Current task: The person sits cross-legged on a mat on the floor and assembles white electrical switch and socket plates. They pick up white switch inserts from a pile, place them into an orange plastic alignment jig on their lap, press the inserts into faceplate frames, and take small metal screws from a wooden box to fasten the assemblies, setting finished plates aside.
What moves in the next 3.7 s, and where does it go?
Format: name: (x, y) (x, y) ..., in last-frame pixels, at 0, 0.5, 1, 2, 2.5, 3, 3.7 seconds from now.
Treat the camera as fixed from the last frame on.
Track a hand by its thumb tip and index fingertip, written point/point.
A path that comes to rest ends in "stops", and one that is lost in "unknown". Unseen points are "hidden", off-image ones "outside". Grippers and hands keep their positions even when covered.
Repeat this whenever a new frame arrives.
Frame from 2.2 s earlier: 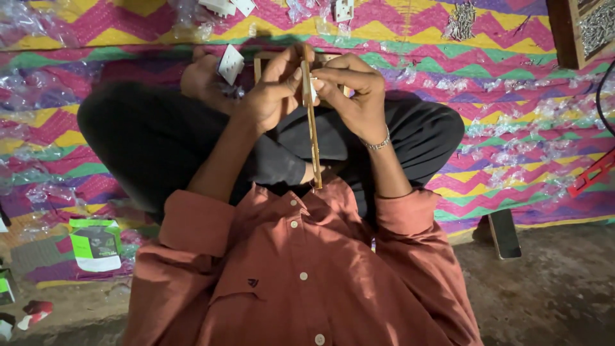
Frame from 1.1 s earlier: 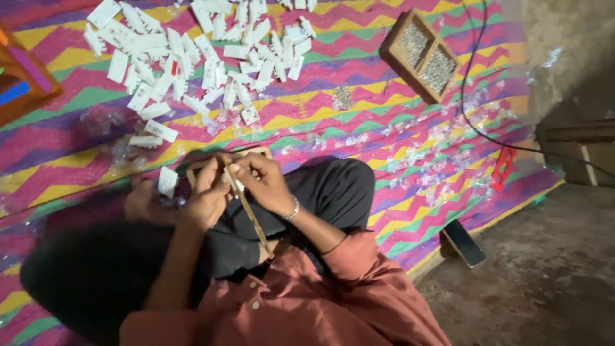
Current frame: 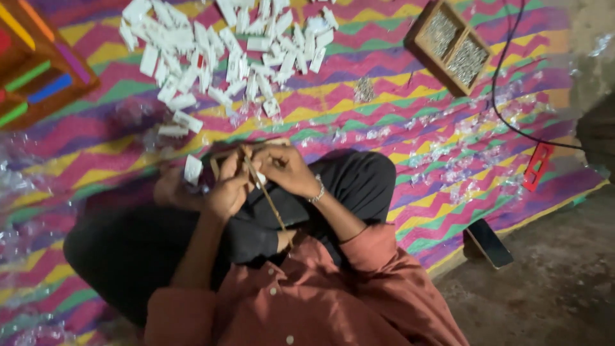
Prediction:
orange plastic faceplate: (266, 195) (274, 200) (278, 206) (280, 199) (285, 159) (206, 124) (231, 128)
white socket insert: (257, 178) (263, 179) (266, 188) (266, 182) (259, 172) (221, 141) (237, 142)
left hand: (252, 168)/(252, 150) (257, 172)/(257, 158) (261, 179)/(263, 159) (260, 169)/(260, 152) (262, 171)/(251, 157) (223, 144)/(213, 131) (241, 145)/(223, 126)
right hand: (262, 167)/(258, 163) (265, 165)/(265, 170) (261, 169)/(265, 174) (262, 161)/(265, 167) (302, 132)/(296, 125) (357, 80)/(360, 78) (295, 125)/(296, 121)

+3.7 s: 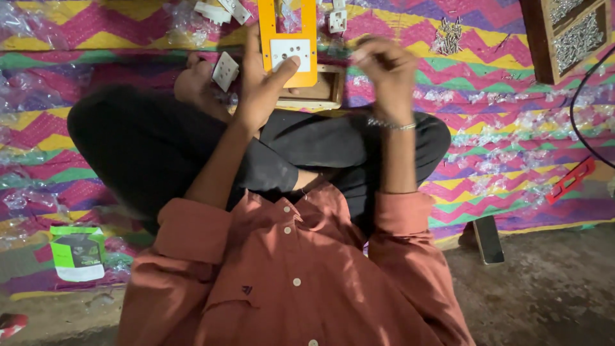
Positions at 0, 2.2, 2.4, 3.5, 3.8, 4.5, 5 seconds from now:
orange plastic faceplate: (288, 34) (282, 40) (283, 45) (306, 51) (304, 51) (308, 56) (303, 56)
white socket insert: (290, 55) (283, 58) (286, 58) (301, 68) stops
left hand: (295, 60)/(279, 27) (279, 67)/(275, 23) (277, 67)/(275, 25) (294, 74)/(298, 37) (295, 75)/(297, 40) (302, 78)/(305, 38) (293, 74)/(299, 38)

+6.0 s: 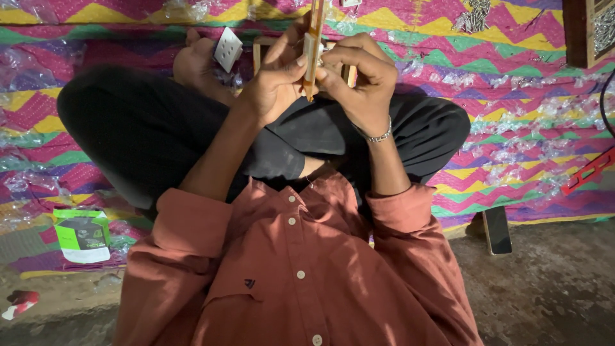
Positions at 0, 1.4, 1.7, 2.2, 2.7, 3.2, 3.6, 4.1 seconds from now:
left hand: (304, 62)/(312, 16) (304, 62)/(310, 16) (308, 62)/(311, 14) (308, 64)/(311, 16) (310, 60)/(315, 20) (307, 62)/(316, 22) (304, 65)/(319, 20) (303, 67)/(321, 28)
right hand: (320, 69)/(325, 58) (321, 70)/(325, 57) (322, 69)/(328, 60) (324, 66)/(332, 58) (335, 56)/(329, 39) (330, 49)/(322, 39) (323, 52)/(319, 41) (323, 52)/(322, 48)

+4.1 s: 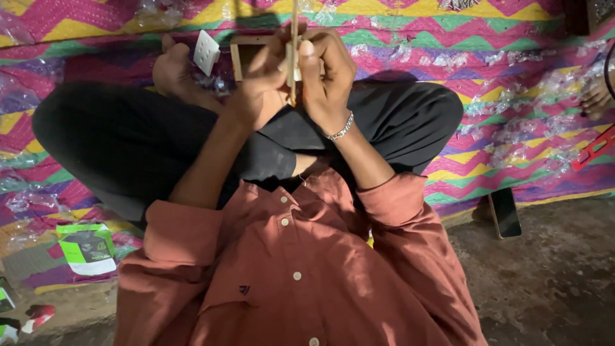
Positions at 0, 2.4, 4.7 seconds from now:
orange plastic faceplate: (294, 46) (297, 13) (323, 36)
white socket insert: (292, 64) (274, 36) (295, 42)
left hand: (281, 67)/(298, 25) (282, 47)/outside (312, 72)/(315, 22)
right hand: (299, 51)/(299, 46) outside outside

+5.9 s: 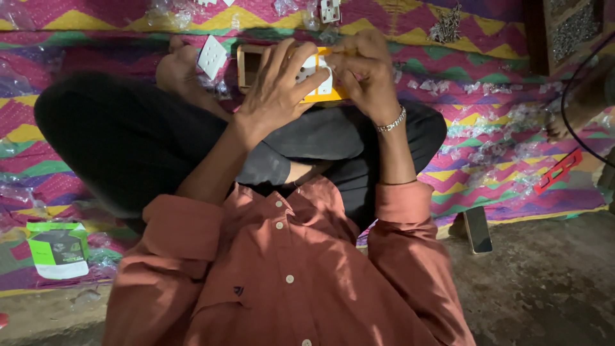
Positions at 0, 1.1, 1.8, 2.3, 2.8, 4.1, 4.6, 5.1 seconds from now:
orange plastic faceplate: (327, 75) (306, 79) (309, 77) (307, 82) (298, 79) (296, 82) (304, 88) (312, 85)
white socket insert: (307, 73) (289, 72) (287, 67) (283, 72) (279, 68) (277, 87) (279, 92) (289, 91)
white switch insert: (325, 75) (308, 78) (306, 75) (296, 76) (292, 78) (289, 82) (296, 86) (307, 85)
left hand: (310, 92)/(323, 71) (295, 92)/(310, 72) (295, 89)/(310, 63) (296, 87)/(299, 44) (297, 80)/(300, 42) (300, 65)/(302, 39) (296, 74)/(293, 65) (307, 74)/(301, 59)
right hand: (345, 70)/(330, 58) (310, 64)/(310, 43) (313, 64)/(306, 47) (300, 66)/(296, 50) (290, 69)/(290, 49) (312, 69)/(309, 46) (327, 74)/(326, 55) (332, 71)/(332, 61)

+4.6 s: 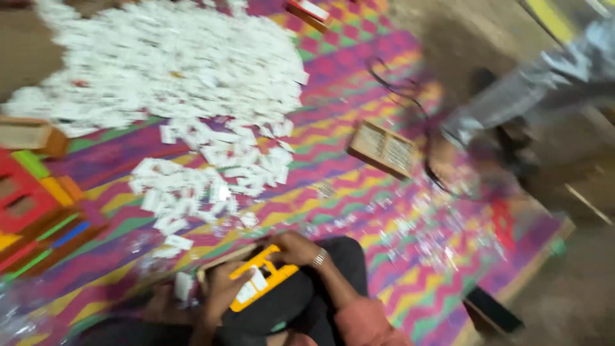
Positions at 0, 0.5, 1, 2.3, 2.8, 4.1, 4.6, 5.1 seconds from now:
right hand: (271, 259)/(265, 248) (272, 255)/(270, 249) (272, 255)/(272, 250) (269, 257)/(272, 253) stops

